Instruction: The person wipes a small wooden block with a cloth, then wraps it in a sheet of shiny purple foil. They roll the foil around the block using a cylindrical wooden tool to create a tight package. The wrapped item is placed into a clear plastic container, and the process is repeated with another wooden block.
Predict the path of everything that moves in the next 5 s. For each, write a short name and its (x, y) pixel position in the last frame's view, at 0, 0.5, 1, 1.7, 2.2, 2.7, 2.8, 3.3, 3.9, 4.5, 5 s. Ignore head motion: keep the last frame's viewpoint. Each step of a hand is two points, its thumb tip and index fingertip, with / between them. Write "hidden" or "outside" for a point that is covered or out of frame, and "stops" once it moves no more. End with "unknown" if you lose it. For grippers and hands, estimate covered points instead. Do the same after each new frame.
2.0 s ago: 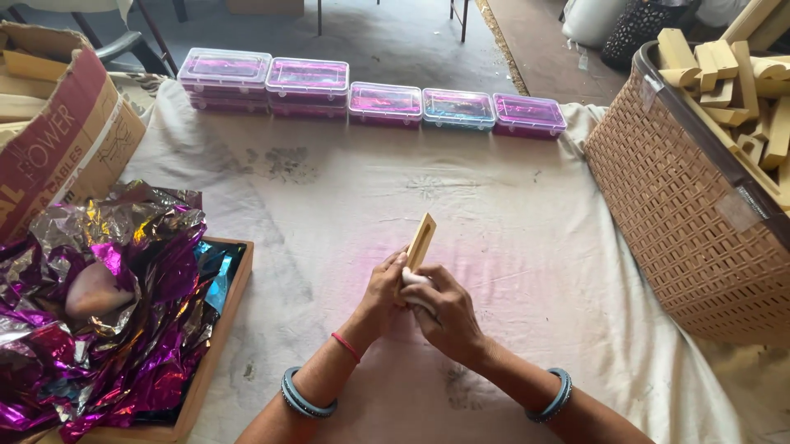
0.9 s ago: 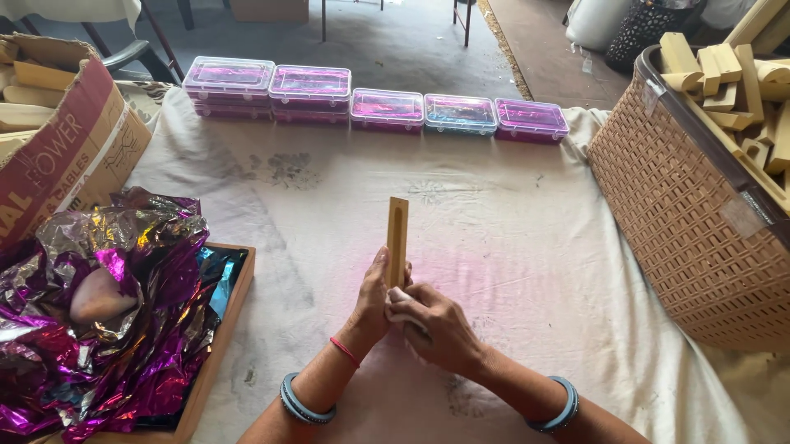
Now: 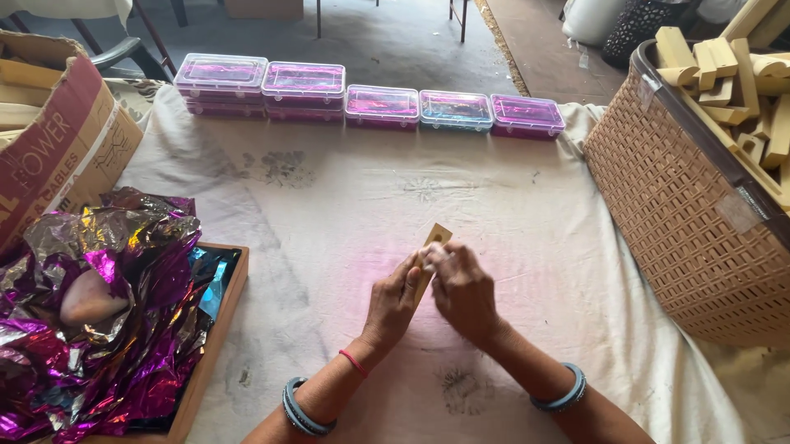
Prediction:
slotted wooden block: (423, 271) (412, 256) (432, 257) (421, 257) (438, 277) (381, 254) (376, 258) (423, 291) (384, 260) (423, 287) (423, 291)
small white cloth: (432, 257) (390, 285) (398, 280) (405, 280) (460, 259) (385, 307) (381, 315) (436, 246) (392, 317) (433, 253) (454, 272)
left hand: (418, 269)/(417, 251) (380, 252)/(419, 259) (399, 266)/(427, 275) (383, 266)/(422, 291) (430, 282)/(439, 303) (368, 252)/(405, 252) (362, 248)/(390, 241) (399, 270)/(434, 291) (370, 251)/(395, 253) (408, 272)/(426, 286) (431, 288)/(435, 294)
right hand: (436, 269)/(430, 251) (400, 305)/(388, 283) (408, 296)/(393, 274) (417, 294)/(403, 272) (472, 242)/(457, 238) (397, 323)/(380, 293) (404, 328)/(381, 308) (439, 263)/(432, 239) (407, 328)/(384, 315) (434, 275)/(427, 250) (457, 252)/(447, 242)

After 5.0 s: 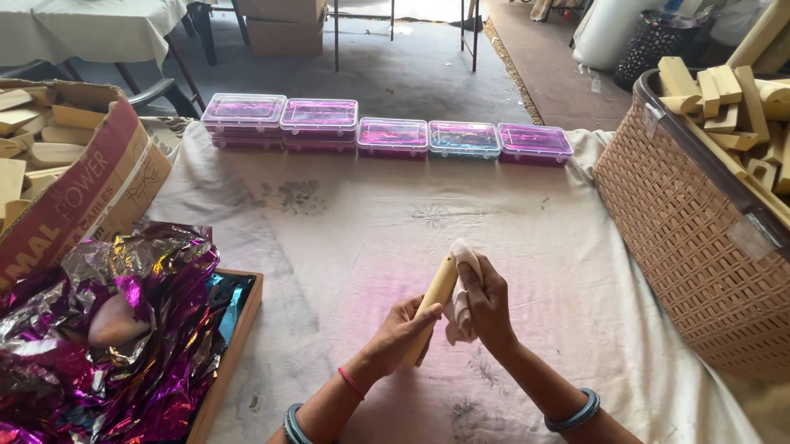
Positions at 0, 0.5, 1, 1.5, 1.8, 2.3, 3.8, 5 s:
slotted wooden block: (431, 308) (424, 314) (414, 303) (408, 285) (400, 277) (393, 278) (423, 326) (423, 319)
small white cloth: (462, 290) (446, 303) (434, 292) (425, 292) (412, 317) (414, 359) (454, 292) (413, 289)
left hand: (438, 306)/(443, 311) (434, 292)/(444, 296) (410, 277)/(428, 288) (410, 273)/(425, 278) (397, 269)/(412, 262) (385, 270)/(402, 267) (427, 295)/(441, 299) (398, 282)/(438, 278)
right hand: (464, 270)/(454, 260) (442, 281)/(441, 273) (429, 291)/(419, 277) (419, 298)/(408, 276) (407, 328)/(395, 296) (402, 342)/(393, 327) (455, 273)/(444, 268) (415, 314)/(408, 279)

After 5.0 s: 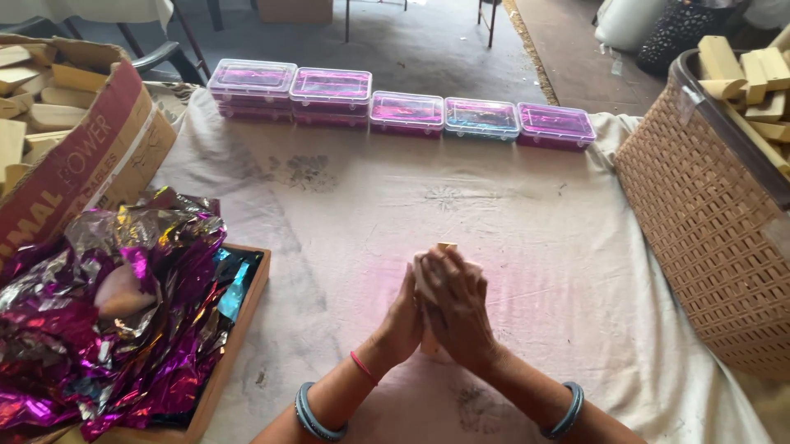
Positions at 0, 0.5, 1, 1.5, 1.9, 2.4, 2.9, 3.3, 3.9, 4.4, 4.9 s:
slotted wooden block: (434, 302) (435, 291) (395, 259) (432, 296) (411, 265) (448, 272) (433, 264) (402, 249) (445, 284) (438, 276) (434, 260)
small white cloth: (427, 271) (461, 259) (402, 309) (454, 253) (399, 319) (443, 277) (457, 277) (413, 331) (472, 265) (456, 280) (435, 294)
left hand: (411, 264)/(452, 262) (435, 272)/(452, 275) (380, 243)/(399, 234) (409, 261)/(448, 266) (378, 252)/(423, 253) (433, 278)/(452, 280) (425, 264)/(441, 265) (388, 250)/(399, 233) (452, 296)/(457, 294) (427, 269)/(447, 269) (427, 268)/(435, 254)
right hand: (427, 297)/(423, 261) (463, 258)/(462, 238) (413, 329)/(395, 298) (453, 261)/(450, 232) (409, 338)/(391, 307) (445, 280)/(439, 259) (466, 267)/(461, 241) (423, 339)/(399, 329) (473, 262)/(467, 239) (452, 279)/(447, 262) (434, 305)/(426, 292)

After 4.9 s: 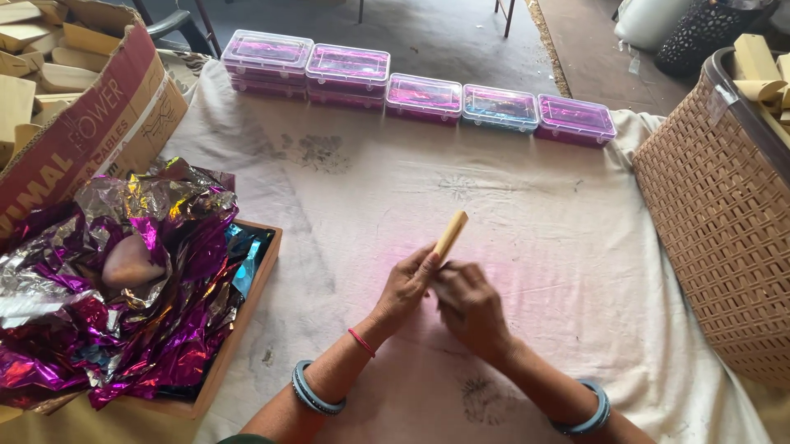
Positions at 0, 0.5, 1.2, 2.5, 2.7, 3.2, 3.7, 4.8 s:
slotted wooden block: (442, 249) (434, 244) (428, 251) (436, 259) (452, 290) (451, 283) (457, 304) (429, 296)
small white cloth: (442, 284) (447, 281) (415, 302) (424, 297) (468, 267) (433, 289) (487, 272) (460, 283)
left hand: (436, 256)/(444, 243) (426, 250)/(437, 235) (410, 247)/(431, 262) (427, 256)/(442, 248) (450, 275)/(467, 278) (444, 274)/(454, 283) (438, 262)/(462, 272) (432, 258)/(438, 231)
right hand: (440, 294)/(433, 281) (443, 283)/(439, 257) (418, 314)/(414, 294) (430, 307)/(422, 294) (467, 272)/(457, 256) (439, 293)/(429, 280) (480, 251)/(474, 250) (456, 280)/(457, 261)

